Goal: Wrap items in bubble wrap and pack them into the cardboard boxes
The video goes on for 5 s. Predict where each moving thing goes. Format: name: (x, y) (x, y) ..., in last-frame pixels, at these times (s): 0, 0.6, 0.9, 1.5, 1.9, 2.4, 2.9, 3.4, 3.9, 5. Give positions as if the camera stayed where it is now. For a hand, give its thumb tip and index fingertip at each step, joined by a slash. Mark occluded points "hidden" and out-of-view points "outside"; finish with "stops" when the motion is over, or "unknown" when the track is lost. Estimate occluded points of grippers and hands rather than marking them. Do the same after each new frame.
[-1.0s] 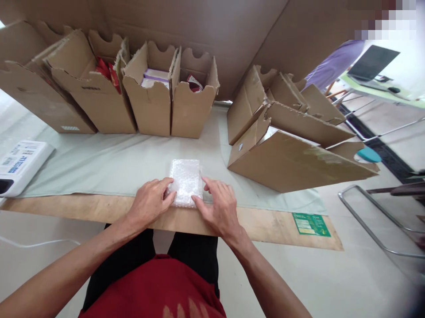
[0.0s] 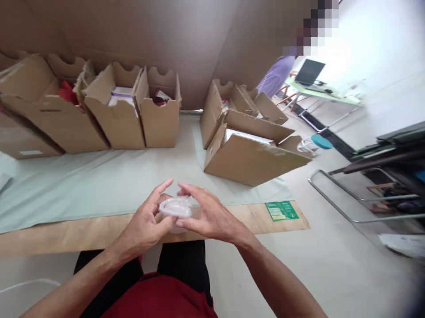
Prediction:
bubble wrap sheet: (177, 209) (311, 133) (306, 143) (293, 144) (286, 145) (281, 149) (281, 149) (278, 164) (271, 190) hidden
cardboard box with white carton: (252, 156) (252, 156) (252, 156) (252, 156) (252, 156) (252, 156) (252, 156) (243, 164) (236, 188) (222, 158)
left hand: (174, 213)/(171, 179) (179, 194)/(182, 186) (178, 195)/(183, 189) (178, 198)/(185, 192) (179, 199)/(186, 194) (180, 199)/(187, 194) (198, 188)/(198, 166) (211, 177)/(202, 156) (189, 192)/(181, 168) (195, 172)/(186, 150)
right hand: (177, 220)/(175, 188) (318, 137)/(330, 134) (318, 141)/(327, 141) (291, 150)/(302, 152) (292, 146)/(294, 136) (289, 154)/(286, 160) (336, 163)/(333, 159) (268, 183)/(264, 176) (258, 214)/(265, 191) (212, 190)/(262, 173)

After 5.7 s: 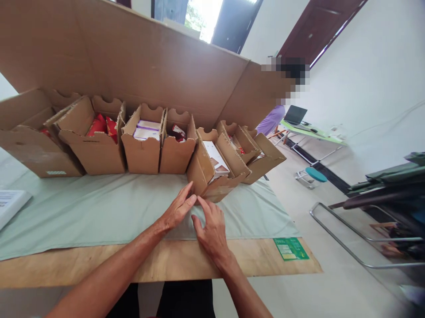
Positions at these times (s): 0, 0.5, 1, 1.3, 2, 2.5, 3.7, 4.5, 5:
cardboard box with white carton: (215, 170) (209, 150) (204, 147) stops
cardboard box with dark red snack bag: (178, 143) (178, 143) (178, 143) (178, 146) (231, 217) (247, 202) hidden (248, 184) (248, 184)
left hand: (195, 195)/(194, 183) (189, 187)/(187, 181) (166, 177)/(170, 178) (155, 175)/(160, 174) (174, 179)/(177, 183) (208, 201)/(209, 190) (190, 187)/(193, 168) outside outside
right hand: (198, 215)/(197, 199) (195, 184)/(195, 170) (178, 153)/(176, 139) (181, 148)/(180, 148) (307, 247)/(301, 238) (266, 225)/(267, 219) unknown

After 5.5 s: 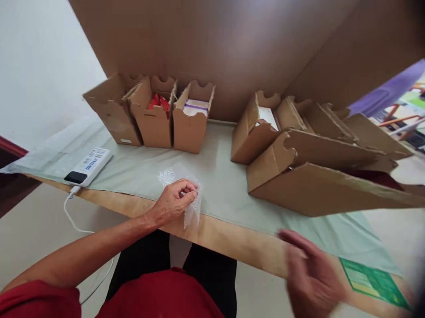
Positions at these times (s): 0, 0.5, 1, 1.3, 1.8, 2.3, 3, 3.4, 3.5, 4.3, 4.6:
bubble wrap sheet: (183, 190) (199, 204) (211, 201) (200, 193) (191, 186) (192, 194) (194, 193) (196, 196) (199, 196) (196, 200) (206, 204)
left hand: (198, 193)/(195, 199) (182, 204)/(190, 190) (191, 183)/(187, 188) (187, 163)/(181, 168) (185, 201)/(189, 187) (198, 195)/(201, 177) (184, 229)/(192, 201) (174, 197)/(173, 201) (173, 188)/(171, 193) (172, 183)/(167, 186) (203, 171)/(209, 157)
right hand: (280, 241)/(276, 228) (226, 208)/(221, 196) (250, 205)/(248, 197) (255, 220)/(256, 208) (210, 207)/(209, 202) (202, 184)/(199, 171) (222, 220)/(215, 215) (231, 211)/(227, 203) (229, 198)/(227, 190) (224, 203)/(221, 204) (220, 228)/(215, 209)

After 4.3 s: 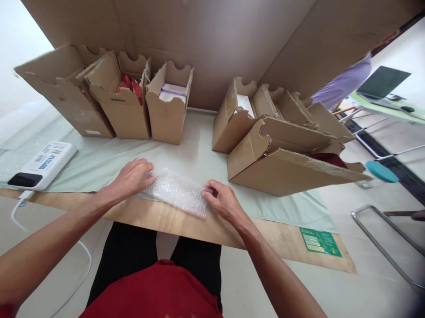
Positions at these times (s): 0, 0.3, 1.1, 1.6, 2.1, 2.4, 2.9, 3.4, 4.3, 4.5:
cardboard box with dark red snack bag: (287, 163) (287, 163) (287, 163) (287, 163) (287, 163) (287, 163) (287, 163) (287, 163) (287, 163) (295, 168)
bubble wrap sheet: (178, 192) (188, 194) (185, 177) (189, 183) (189, 183) (189, 182) (191, 188) (193, 191) (351, 195) outside
left hand: (151, 176)/(146, 180) (184, 161)/(189, 147) (178, 199)/(179, 188) (176, 202)/(178, 204) (174, 193)/(178, 178) (177, 194)/(180, 188) (179, 190)/(181, 188) (180, 191)/(173, 174) (282, 166)/(301, 141) (290, 169)/(293, 174)
right hand: (205, 192)/(203, 192) (202, 216)/(197, 198) (199, 194)/(195, 187) (200, 204)/(195, 195) (200, 193)/(198, 181) (194, 208)/(188, 201) (201, 194)/(198, 187) (201, 193)/(194, 189) (347, 193)/(342, 192) outside

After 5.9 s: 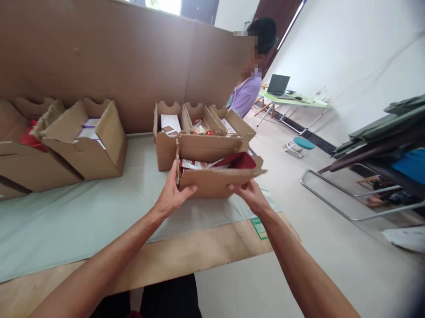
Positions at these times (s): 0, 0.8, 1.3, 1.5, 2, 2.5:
cardboard box with dark red snack bag: (216, 170) (186, 209) (121, 191) (115, 185) (128, 172) (136, 143)
bubble wrap sheet: hidden (182, 217) (129, 181) (125, 174) (133, 157) (142, 131)
left hand: (197, 187)/(181, 159) (129, 246)/(118, 212) (111, 263)/(68, 237) (117, 259)/(77, 232) (145, 242)/(124, 212) (158, 183)/(144, 160)
right hand: (230, 187)/(228, 179) (199, 226)/(202, 216) (143, 179)/(149, 153) (139, 173)/(144, 143) (145, 166)/(144, 150) (154, 188)/(152, 180)

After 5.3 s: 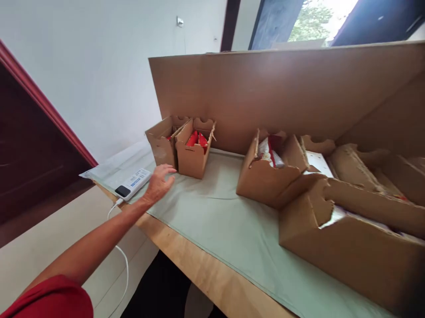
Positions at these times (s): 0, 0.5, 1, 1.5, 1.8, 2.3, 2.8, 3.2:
long bubble wrap strip: hidden (125, 163) (128, 178) outside outside (253, 261) (256, 263) (235, 262)
left hand: (173, 176)/(178, 173) (126, 158)/(122, 160) (134, 164)/(134, 172) (194, 272)/(195, 285) (221, 243)/(213, 249) (202, 245)/(201, 242) (205, 218)/(213, 212) (188, 202)/(191, 190)

